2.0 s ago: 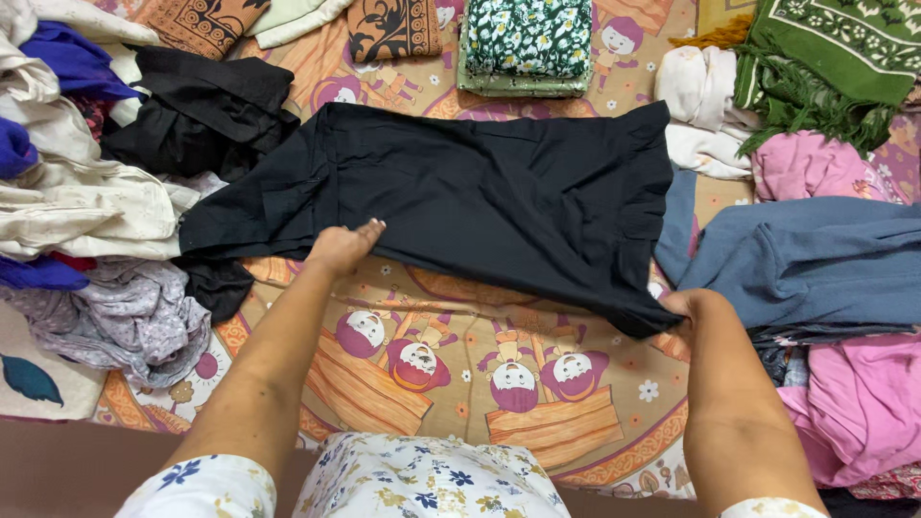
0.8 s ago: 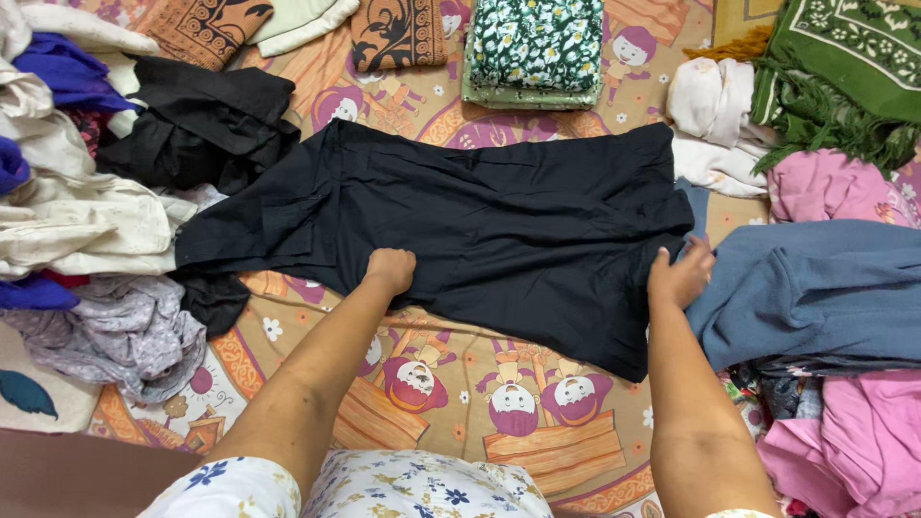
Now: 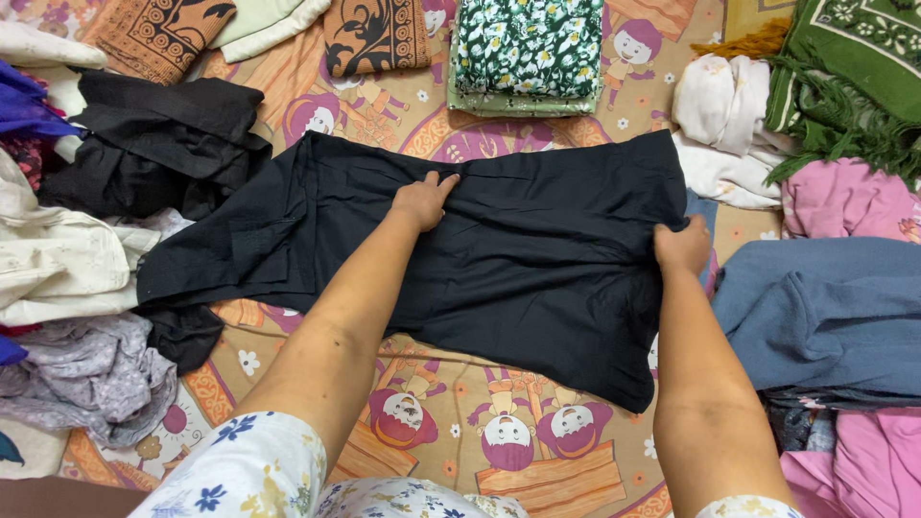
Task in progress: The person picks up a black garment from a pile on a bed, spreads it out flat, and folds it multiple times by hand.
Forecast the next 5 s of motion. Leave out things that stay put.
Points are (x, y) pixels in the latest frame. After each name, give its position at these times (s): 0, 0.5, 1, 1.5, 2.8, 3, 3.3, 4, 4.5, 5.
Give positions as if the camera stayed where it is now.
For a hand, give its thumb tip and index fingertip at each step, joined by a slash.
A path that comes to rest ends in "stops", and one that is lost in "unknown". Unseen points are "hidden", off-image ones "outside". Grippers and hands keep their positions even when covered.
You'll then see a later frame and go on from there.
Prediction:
black ruffled petticoat: (446, 252) (441, 251) (441, 242) (461, 253) (465, 267) (465, 267) (465, 267) (465, 267) (428, 259) (452, 283)
left hand: (437, 210)/(451, 178) (419, 203)/(413, 188) (408, 181)/(377, 146) (446, 332)/(445, 280) (488, 327)/(485, 282) (470, 271)/(443, 239) (510, 291)/(516, 257) (473, 237)/(465, 199) (453, 191)/(444, 163) (475, 251)/(489, 230)
right hand: (662, 232)/(689, 220) (689, 201)/(696, 187) (622, 183)/(662, 144) (617, 318)/(666, 327) (516, 328)/(519, 290) (609, 297)/(653, 275) (524, 287)/(525, 249) (568, 243)/(583, 206) (642, 190)/(670, 168) (596, 205)/(624, 180)

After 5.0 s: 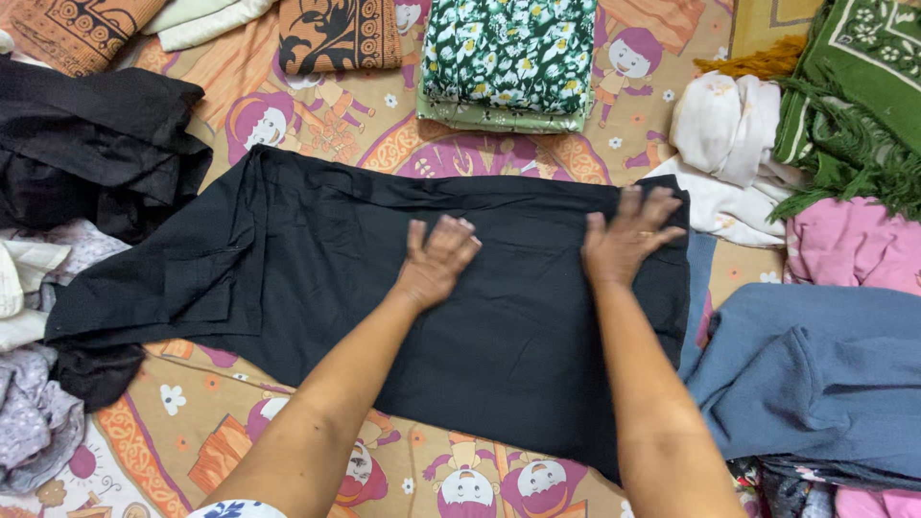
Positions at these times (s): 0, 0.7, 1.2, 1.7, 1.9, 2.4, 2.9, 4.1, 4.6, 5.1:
black ruffled petticoat: (403, 295) (403, 295) (403, 295) (403, 295) (403, 295) (403, 295) (464, 313) (540, 325) (508, 335) (508, 335)
left hand: (458, 263)/(474, 242) (495, 296)/(501, 256) (450, 313)/(434, 273) (443, 350)/(427, 306) (493, 396)/(492, 349) (439, 379)/(427, 335) (430, 388)/(447, 343) (339, 284)/(308, 279) (419, 305)/(411, 265) (428, 293)/(412, 254)
right hand: (589, 221)/(620, 197) (515, 285)/(527, 247) (577, 319)/(615, 292) (605, 363)/(653, 340) (518, 379)/(541, 346) (617, 413)/(663, 389) (685, 361)/(697, 357) (500, 340)/(512, 302) (592, 243)/(611, 207) (566, 236)/(613, 207)

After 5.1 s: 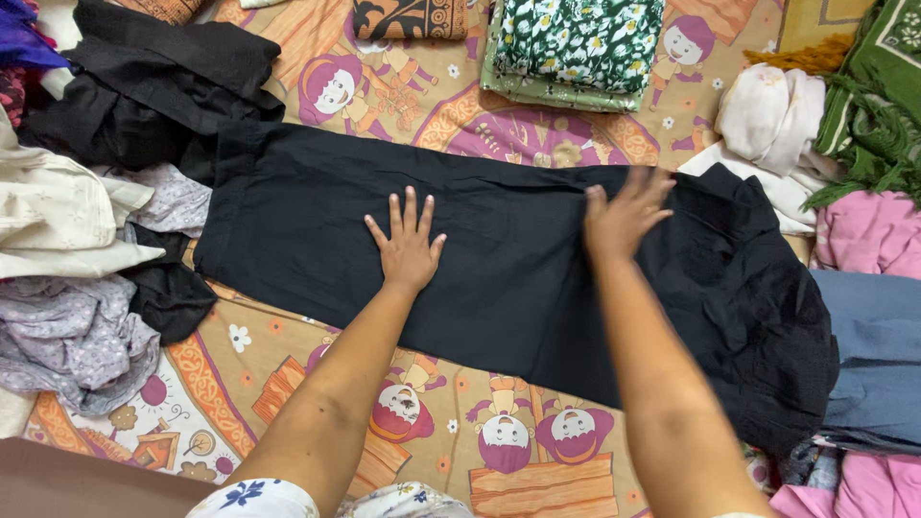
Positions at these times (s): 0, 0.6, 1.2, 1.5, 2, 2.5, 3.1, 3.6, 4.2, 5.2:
black ruffled petticoat: (532, 273) (532, 273) (532, 273) (532, 273) (532, 273) (532, 273) (542, 285) (538, 284) (526, 258) (526, 232)
left hand: (448, 240)/(436, 199) (363, 221)/(336, 185) (361, 201)/(339, 162) (424, 211)/(420, 172) (328, 205)/(315, 163) (337, 266)/(307, 235) (294, 270)/(260, 306) (269, 257)/(258, 284) (502, 376)/(521, 331) (444, 245)/(433, 236)
right hand: (588, 195)/(636, 167) (567, 255)/(607, 229) (545, 208)/(586, 178) (425, 221)/(425, 183) (382, 224)/(391, 175) (470, 308)/(498, 266) (730, 391)/(754, 423) (787, 410)/(795, 435) (756, 318)/(778, 331) (867, 278)/(860, 283)

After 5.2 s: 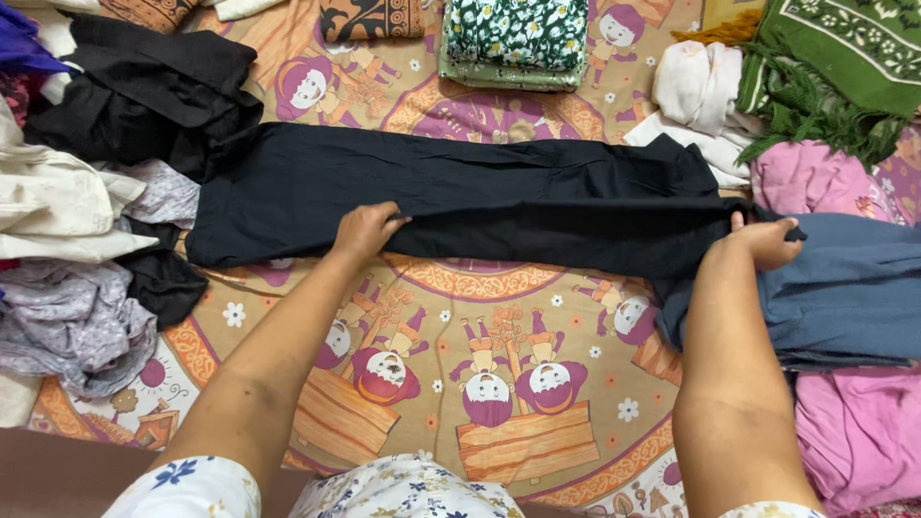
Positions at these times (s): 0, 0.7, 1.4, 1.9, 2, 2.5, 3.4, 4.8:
black ruffled petticoat: (482, 201) (475, 195) (483, 191) (468, 223) (461, 228) (457, 231) (455, 238) (601, 254)
left hand: (408, 220)/(398, 214) (438, 193)/(431, 154) (417, 206)/(440, 176) (365, 232)/(382, 205) (364, 238)/(379, 207) (449, 251)/(439, 214) (430, 280)/(436, 224) (487, 278)/(510, 257)
right hand: (801, 221)/(798, 228) (716, 165)/(738, 166) (714, 232)/(738, 238) (675, 302)/(680, 312) (664, 309)/(667, 321) (534, 266)/(557, 234) (641, 242)/(704, 247) (879, 260)/(906, 301)

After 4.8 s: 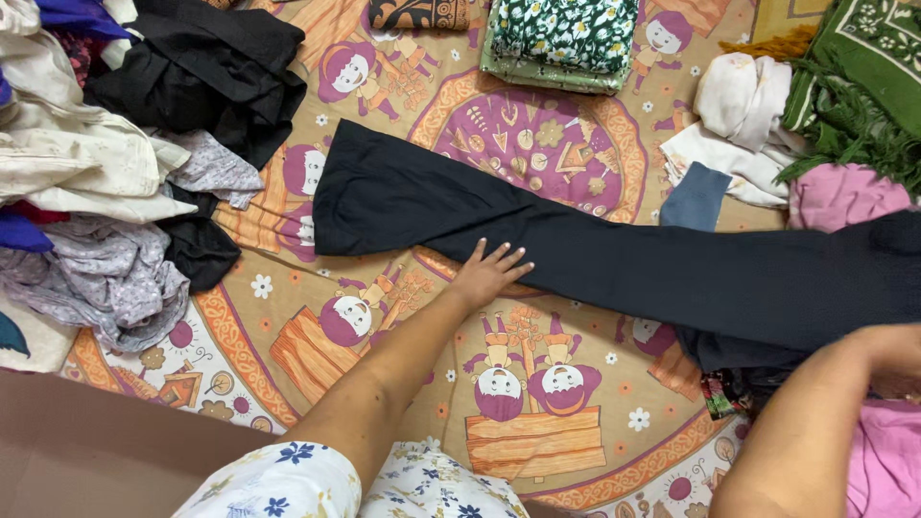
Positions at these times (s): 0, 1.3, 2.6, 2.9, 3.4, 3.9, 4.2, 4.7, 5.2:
black ruffled petticoat: (619, 263) (589, 255) (589, 267) (589, 267) (589, 267) (589, 267) (594, 273) (485, 207) (564, 230)
left hand: (503, 279)/(528, 259) (347, 139)/(344, 131) (368, 153)/(340, 128) (402, 219)/(409, 184) (438, 243)/(447, 209) (318, 178)/(298, 146) (327, 165)/(298, 168) (224, 97)/(204, 100) (498, 216)/(489, 189)
right hand: (913, 295)/outside (516, 193)/(524, 188) (453, 219)/(480, 186) (493, 243)/(522, 207) (465, 259)/(478, 221) (591, 272)/(633, 250) (554, 268)/(593, 245) (506, 268)/(537, 230) (509, 191)/(509, 193)

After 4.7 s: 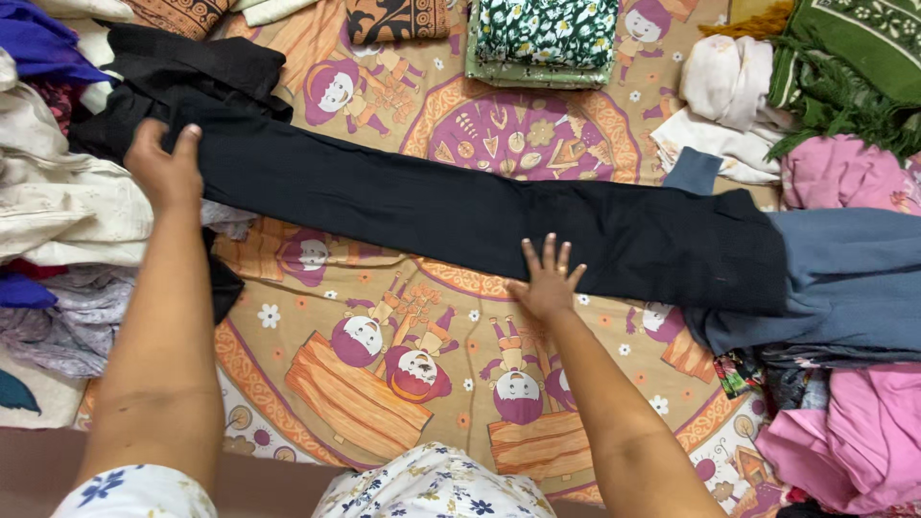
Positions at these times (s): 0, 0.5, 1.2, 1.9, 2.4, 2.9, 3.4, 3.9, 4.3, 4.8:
black ruffled petticoat: (482, 220) (563, 233) (583, 244) (570, 237) (570, 237) (570, 237) (526, 215) (440, 224) (420, 231) (420, 231)
left hand: (205, 134)/(186, 138) (496, 228)/(484, 202) (380, 248)/(394, 210) (460, 228)/(459, 191) (420, 220)/(402, 178) (400, 212)/(379, 179) (337, 163)/(318, 159) (302, 192)/(275, 170) (455, 253)/(447, 212) (463, 275)/(485, 249)
right hand: (508, 277)/(536, 235) (504, 199)/(504, 200) (520, 240)/(534, 217) (465, 233)/(473, 200) (475, 226)/(486, 180) (529, 230)/(545, 193) (525, 284)/(543, 242) (503, 281)/(519, 242) (535, 256)/(557, 220) (591, 209)/(628, 194)

